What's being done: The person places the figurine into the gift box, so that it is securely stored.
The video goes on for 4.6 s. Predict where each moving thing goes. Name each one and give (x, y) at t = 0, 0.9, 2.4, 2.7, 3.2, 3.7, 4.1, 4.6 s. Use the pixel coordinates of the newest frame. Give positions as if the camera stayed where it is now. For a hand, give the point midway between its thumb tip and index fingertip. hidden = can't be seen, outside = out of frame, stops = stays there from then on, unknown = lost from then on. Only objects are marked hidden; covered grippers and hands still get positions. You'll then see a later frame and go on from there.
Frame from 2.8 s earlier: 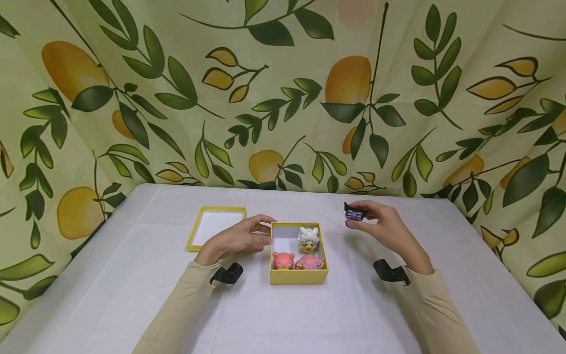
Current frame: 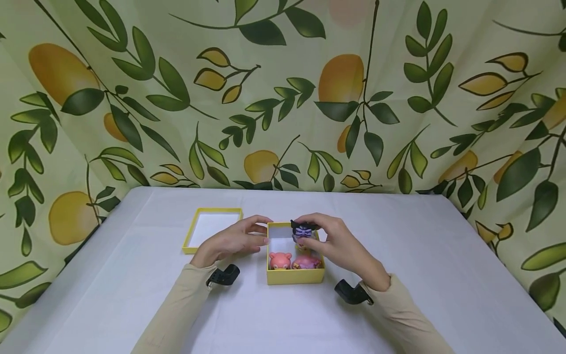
black and purple figurine: (302, 232) (284, 231) (281, 240) stops
right hand: (299, 234) (280, 235) (280, 243) (280, 242) (281, 242) (282, 242) (282, 241) (282, 235)

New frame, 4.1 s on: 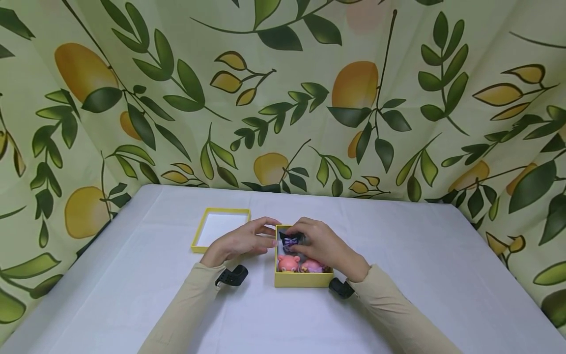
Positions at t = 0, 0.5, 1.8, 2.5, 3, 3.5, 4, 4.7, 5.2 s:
yellow gift box lid: (222, 229) (222, 229) (222, 229) (222, 229) (222, 229) (221, 232) (219, 221) (220, 212) (230, 208)
left hand: (282, 237) (278, 232) (224, 205) (207, 210) (201, 215) (201, 220) (199, 213) (199, 205) (208, 201)
right hand: (291, 244) (291, 238) (253, 221) (241, 223) (235, 230) (241, 228) (243, 219) (246, 208) (258, 205)

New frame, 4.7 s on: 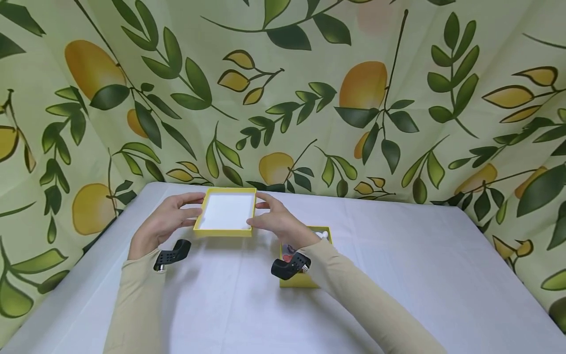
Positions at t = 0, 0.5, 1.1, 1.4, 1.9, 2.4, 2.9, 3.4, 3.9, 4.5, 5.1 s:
yellow gift box lid: (226, 211) (236, 207) (258, 206) (268, 206) (286, 209) (300, 213) (303, 213) (304, 213) (305, 213) (313, 205) (315, 215)
left hand: (205, 204) (214, 200) (233, 198) (241, 197) (259, 199) (272, 205) (275, 205) (276, 206) (279, 210) (283, 205) (286, 212)
right hand: (252, 208) (264, 204) (285, 202) (297, 204) (315, 208) (328, 215) (333, 215) (334, 212) (336, 212) (344, 203) (346, 209)

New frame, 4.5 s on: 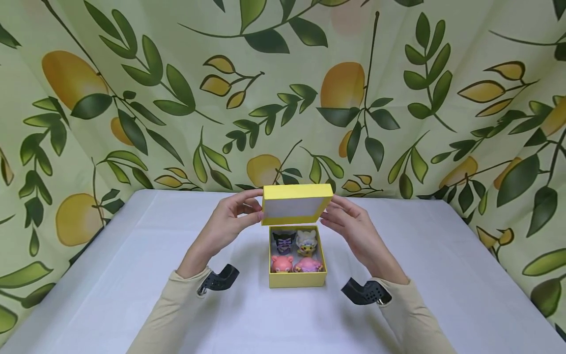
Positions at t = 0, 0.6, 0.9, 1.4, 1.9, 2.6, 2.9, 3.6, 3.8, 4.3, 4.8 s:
yellow gift box lid: (296, 205) (300, 214) (301, 217) (300, 224) (300, 230) (299, 238) (299, 241) (298, 251) stops
left hand: (267, 205) (271, 213) (273, 215) (273, 220) (272, 227) (271, 234) (273, 237) (276, 237) (276, 235) (278, 230) (277, 231)
right hand: (328, 201) (331, 206) (329, 209) (327, 216) (325, 221) (324, 223) (324, 226) (323, 233) stops

